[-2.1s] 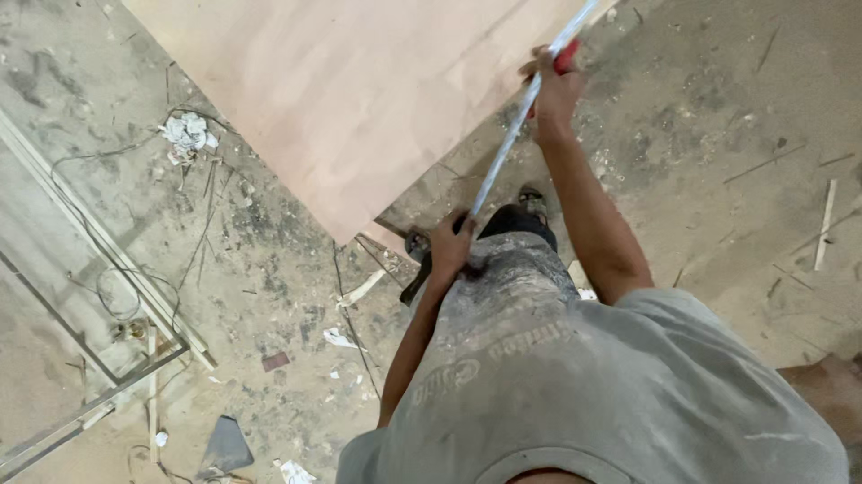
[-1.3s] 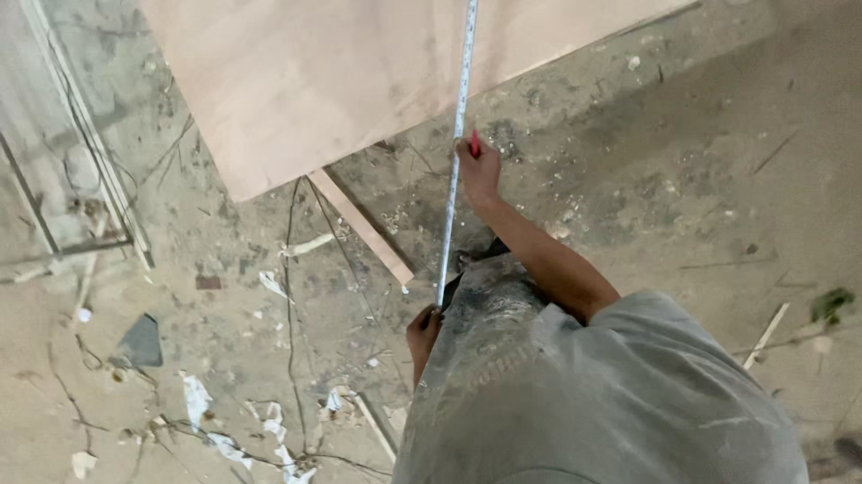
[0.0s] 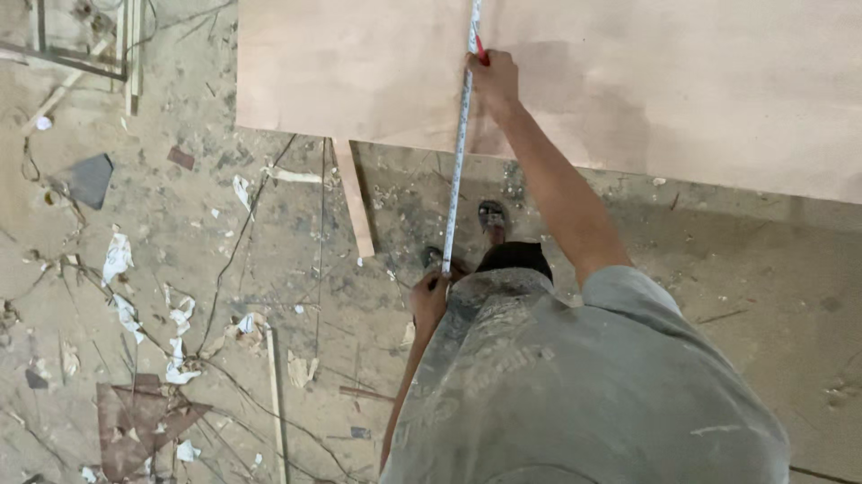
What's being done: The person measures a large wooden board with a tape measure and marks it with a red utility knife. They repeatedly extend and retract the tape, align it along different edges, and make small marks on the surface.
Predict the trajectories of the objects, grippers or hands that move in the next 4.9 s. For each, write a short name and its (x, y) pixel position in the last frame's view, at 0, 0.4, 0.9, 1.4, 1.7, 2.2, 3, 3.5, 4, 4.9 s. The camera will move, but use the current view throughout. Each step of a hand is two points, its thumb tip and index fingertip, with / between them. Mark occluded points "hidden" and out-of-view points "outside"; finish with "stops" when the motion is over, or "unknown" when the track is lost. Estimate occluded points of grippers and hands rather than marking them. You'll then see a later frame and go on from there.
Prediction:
tape measure: (439, 281) (445, 236) (440, 239) (453, 236) (474, 240) (457, 141) (356, 446) outside outside outside
red utility knife: (482, 55) (564, 102) (574, 108) (591, 109) (600, 103) (590, 72) (301, 347) (210, 435) outside outside
left hand: (445, 277)/(442, 276) (451, 232)/(450, 231) (440, 240)/(433, 215) (456, 247)/(448, 220) (482, 236)/(472, 221) (465, 144)/(463, 133) (345, 443)/(346, 438) outside outside outside
right hand: (457, 38)/(463, 61) (564, 96)/(569, 71) (574, 98)/(573, 78) (586, 107)/(590, 84) (596, 96)/(597, 94) (572, 77)/(579, 81) (397, 311)/(409, 311) (213, 441)/(218, 438) outside outside

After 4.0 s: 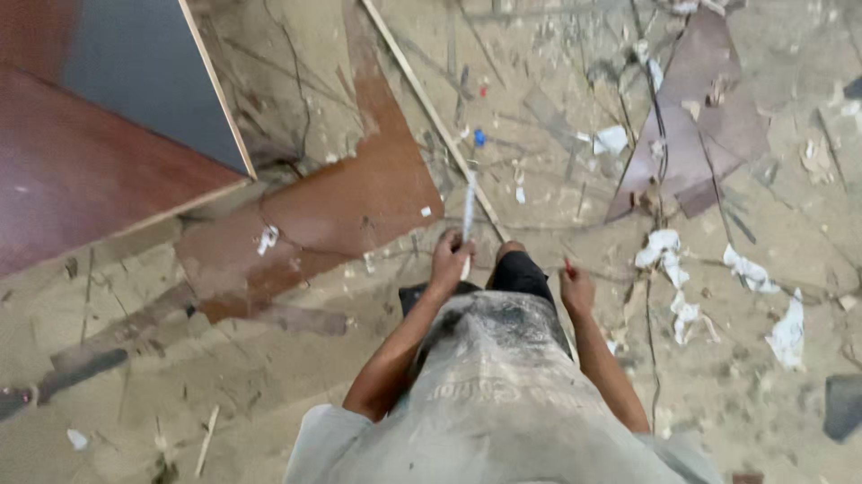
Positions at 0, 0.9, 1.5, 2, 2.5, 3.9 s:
tape measure: (459, 242) outside outside outside outside outside
red utility knife: (567, 265) outside outside outside outside outside
left hand: (473, 237)/(471, 238) outside outside outside outside outside
right hand: (560, 257)/(566, 259) outside outside outside outside outside

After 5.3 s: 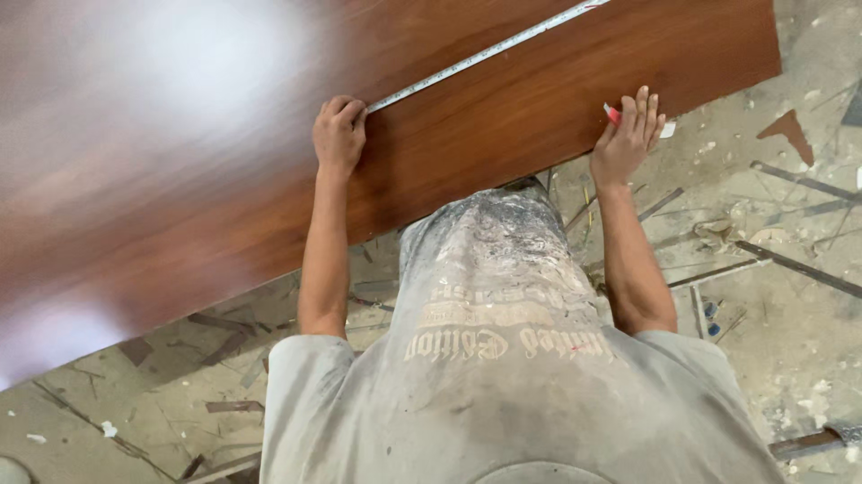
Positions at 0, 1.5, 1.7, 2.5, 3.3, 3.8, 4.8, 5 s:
red utility knife: (616, 116) hidden hidden (620, 119) (616, 114) (613, 117) (619, 106) (538, 97)
right hand: (617, 114)/(625, 97) outside outside/(386, 461) (620, 108)/(614, 105) (614, 99)/(606, 98) (609, 102)/(601, 101) (611, 101)/(624, 80) (531, 99)/(539, 90)

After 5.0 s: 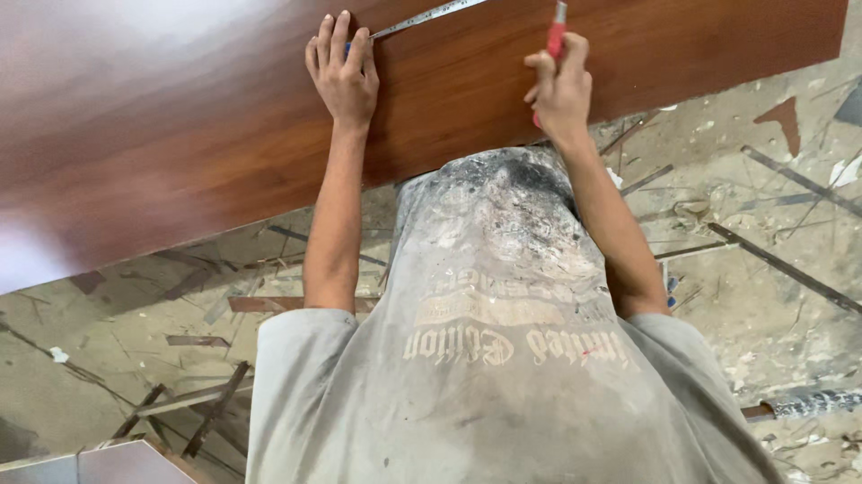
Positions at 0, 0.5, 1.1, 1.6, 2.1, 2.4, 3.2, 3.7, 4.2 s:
red utility knife: (554, 47) (548, 47) (521, 35) (500, 31) (501, 22) (501, 22) (500, 27) (499, 30) (494, 36)
right hand: (546, 48)/(556, 39) (539, 70)/(559, 21) (522, 53)/(529, 21) (508, 54)/(510, 15) (506, 53)/(506, 14) (507, 53)/(508, 14) (502, 60)/(502, 18) (503, 54)/(506, 15) (500, 59)/(501, 20)

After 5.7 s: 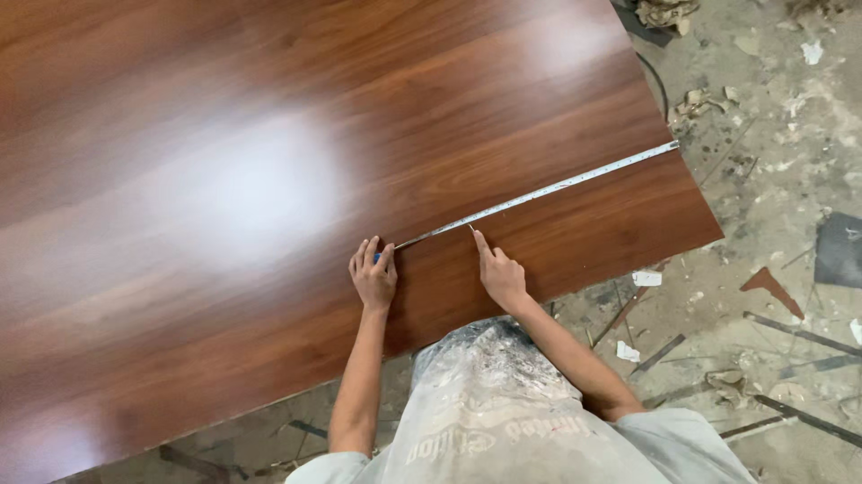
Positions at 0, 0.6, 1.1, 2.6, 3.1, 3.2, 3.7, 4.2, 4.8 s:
tape measure: (379, 257) (380, 255) (380, 231) outside outside stops
red utility knife: (475, 237) (476, 233) (490, 230) (549, 73) (555, 69) (556, 69) outside outside outside
left hand: (390, 249)/(390, 240) (391, 249)/(392, 240) (387, 220)/(384, 215) outside outside outside outside stops
right hand: (482, 255)/(478, 229) (481, 253)/(478, 226) (489, 241)/(494, 220) (542, 86)/(557, 67) (546, 85)/(557, 68) (547, 84)/(559, 65) outside outside outside

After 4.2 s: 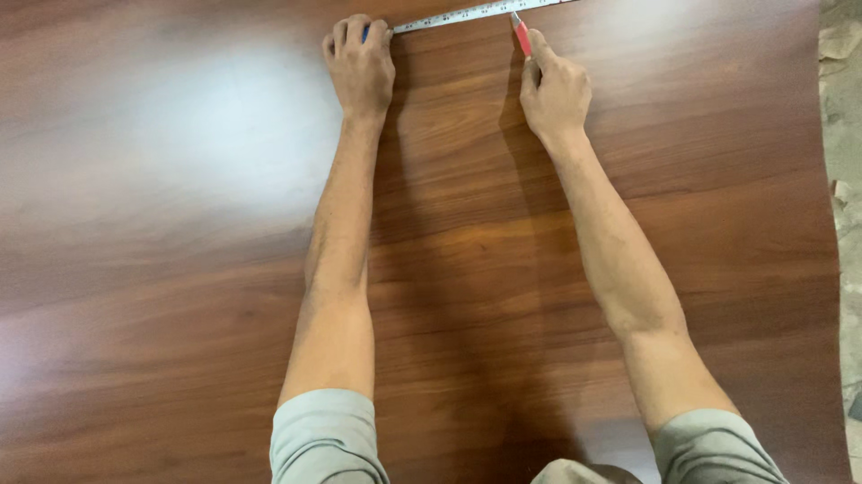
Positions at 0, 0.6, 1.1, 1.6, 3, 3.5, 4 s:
red utility knife: (523, 38) (519, 31) (521, 31) (489, 27) (460, 39) (503, 151) (546, 265)
right hand: (533, 57)/(533, 25) (526, 52)/(527, 15) (529, 51)/(531, 11) (488, 42)/outside (469, 66)/(469, 23) (458, 74)/(456, 20) (533, 277)/(549, 247)

